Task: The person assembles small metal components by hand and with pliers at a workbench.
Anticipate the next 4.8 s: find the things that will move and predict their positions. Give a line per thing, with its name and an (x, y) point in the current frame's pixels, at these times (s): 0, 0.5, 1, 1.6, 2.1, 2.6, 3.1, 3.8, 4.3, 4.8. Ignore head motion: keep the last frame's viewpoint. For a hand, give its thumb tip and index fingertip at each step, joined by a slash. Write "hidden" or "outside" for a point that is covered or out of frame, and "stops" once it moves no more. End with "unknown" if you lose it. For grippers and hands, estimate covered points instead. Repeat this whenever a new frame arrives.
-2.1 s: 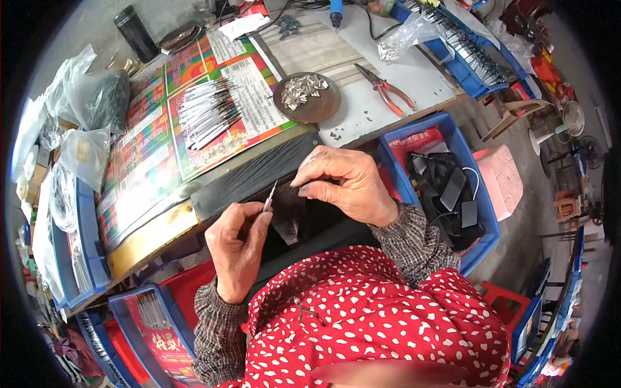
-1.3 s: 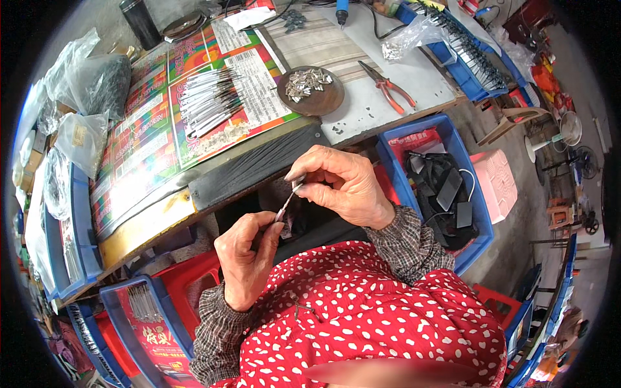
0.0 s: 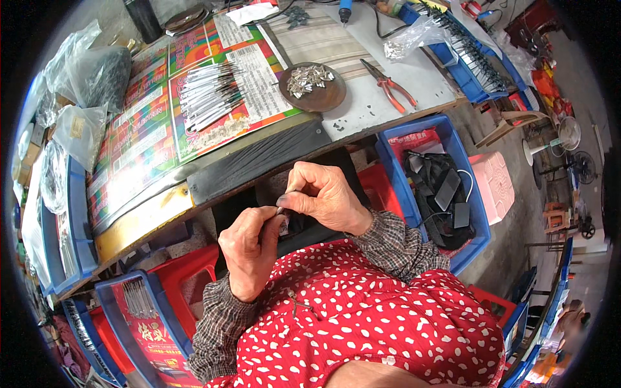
thin silver metal rod: (279, 211) (278, 206) (279, 207) (279, 202) (279, 207) (286, 219) (279, 208) (280, 211) (279, 214) (285, 226)
left hand: (277, 217)/(274, 214) (276, 214)/(272, 211) (280, 215)/(274, 215) (277, 212)/(273, 209) (282, 213)/(274, 214) (289, 226)/(281, 226) (278, 219)/(273, 221) (281, 222)/(274, 222) (279, 224)/(277, 224) (289, 231)/(281, 235)
right hand: (281, 207)/(286, 201) (277, 198)/(290, 198) (276, 199)/(289, 200) (275, 194)/(287, 197) (276, 199)/(291, 200) (282, 207)/(292, 207) (283, 198)/(280, 190) (287, 193)/(287, 193) (282, 205)/(276, 195) (281, 213)/(292, 214)

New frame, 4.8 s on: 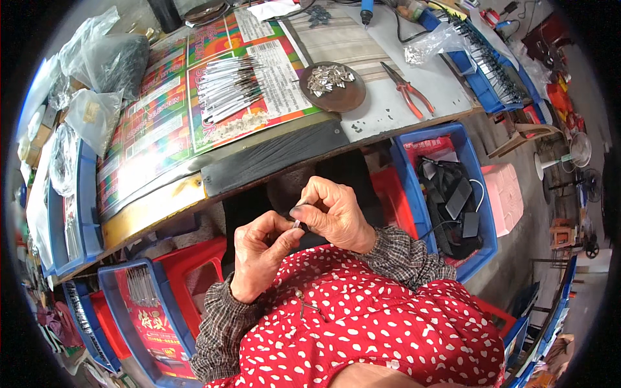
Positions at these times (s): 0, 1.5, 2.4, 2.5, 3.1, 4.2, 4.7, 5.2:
thin silver metal rod: hidden hidden hidden hidden hidden (230, 120) (288, 193) (298, 206)
small metal clip: hidden hidden hidden hidden hidden (330, 140) (315, 174) (311, 186)
left hand: (300, 230)/(291, 233) (150, 281)/(148, 283) (170, 214)/(166, 212) (180, 199)/(177, 196) (221, 127)/(222, 121) (231, 125)/(226, 119) (290, 207)/(281, 204) (298, 219)/(291, 216)
right hand: (294, 211)/(304, 212) (312, 179)/(314, 181) (338, 100)/(347, 82) (334, 102)/(345, 81) (341, 117)/(346, 99) (331, 140)/(332, 135) (320, 168)/(316, 164) (316, 183)/(312, 177)

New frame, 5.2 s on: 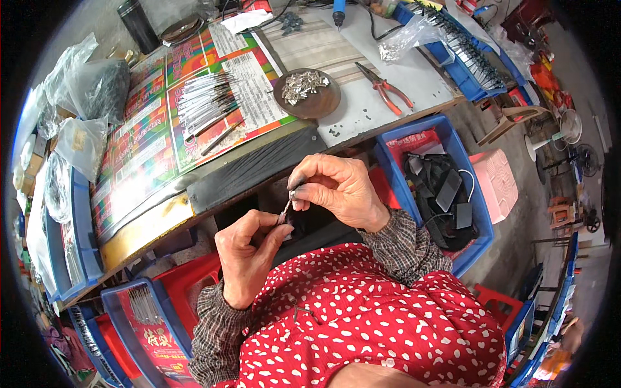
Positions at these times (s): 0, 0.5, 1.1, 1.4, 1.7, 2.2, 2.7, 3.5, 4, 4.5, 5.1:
small metal clip: (292, 195) (286, 211) hidden hidden hidden hidden hidden hidden hidden hidden hidden
right hand: (296, 191)/(292, 186) (289, 210)/(287, 204) (277, 206)/(282, 203) (281, 215)/(283, 212) (274, 207)/(279, 204) (281, 218)/(291, 218) (278, 211)/(287, 211) stops

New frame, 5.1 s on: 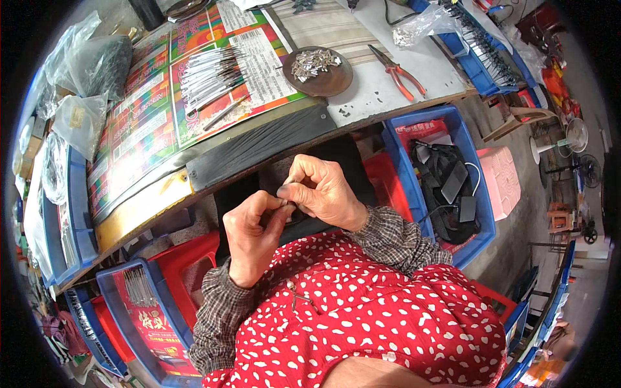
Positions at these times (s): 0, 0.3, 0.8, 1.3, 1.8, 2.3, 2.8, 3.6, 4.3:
thin silver metal rod: (283, 202) (279, 197) (282, 198) (285, 199) (287, 209) (278, 206) (281, 219) (209, 230) hidden
left hand: (289, 207)/(279, 209) (281, 202)/(272, 201) (284, 206)/(278, 206) (285, 210)/(278, 210) (290, 215)/(283, 213) (283, 210)/(273, 214) (286, 222)/(276, 223) (207, 241)/(201, 239) (150, 279)/(146, 281)
right hand: (280, 193)/(292, 194) (278, 185)/(286, 185) (289, 179)/(291, 179) (293, 179)/(295, 180) (285, 199)/(288, 197) (275, 195)/(289, 197) (279, 206)/(287, 207) (297, 184)/(299, 185) (294, 177)/(297, 179)

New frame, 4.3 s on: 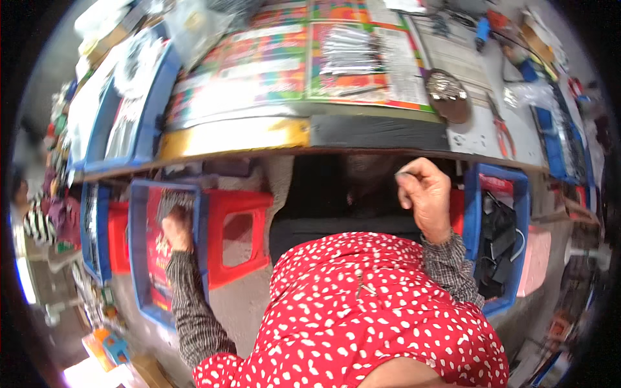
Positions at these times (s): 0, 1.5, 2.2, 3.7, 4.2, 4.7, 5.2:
thin silver metal rod: (363, 91) (362, 90) (371, 96) (393, 187) (396, 196) (393, 191) (391, 192)
small metal clip: hidden hidden hidden (414, 175) (406, 188) hidden hidden
left hand: (187, 209)/(181, 210) (337, 96)/(342, 83) (349, 102)/(350, 99) (379, 200)/(380, 195) (384, 205)/(381, 201) (379, 200)/(375, 196) (380, 199)/(378, 192)
right hand: (398, 175)/(400, 178) (459, 117)/(458, 99) (453, 128)/(459, 114) (415, 176)/(417, 168) (405, 187)/(405, 184) (397, 182)/(395, 173) (394, 175)/(405, 185)

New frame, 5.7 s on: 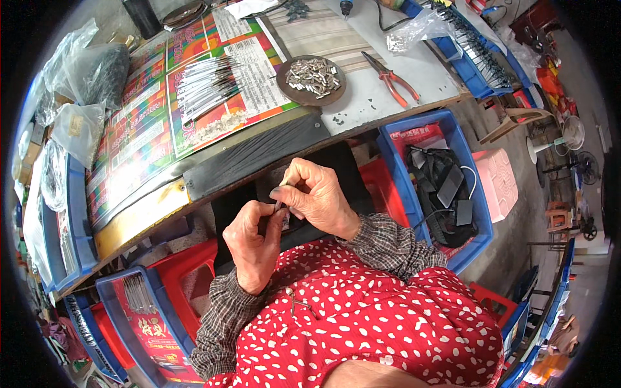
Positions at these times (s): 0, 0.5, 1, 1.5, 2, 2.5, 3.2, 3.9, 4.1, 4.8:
thin silver metal rod: (278, 206) (277, 203) (278, 203) (282, 210) (283, 214) (280, 207) (280, 211) (282, 210) (283, 211) (292, 217)
left hand: (282, 211)/(271, 216) (278, 207)/(269, 217) (278, 207)/(270, 213) (286, 219)/(278, 220) (286, 220)/(277, 221) (283, 213)/(274, 214) (282, 217)/(273, 220) (283, 222)/(274, 223) (283, 223)/(275, 225) (296, 225)/(283, 225)
right hand: (275, 193)/(287, 194) (274, 188)/(289, 192) (275, 188)/(290, 191) (279, 196)/(293, 197) (279, 201)/(289, 201) (276, 192)/(288, 195) (279, 195)/(288, 195) (288, 191)/(292, 191) (290, 191)/(294, 191) (291, 204)/(300, 205)

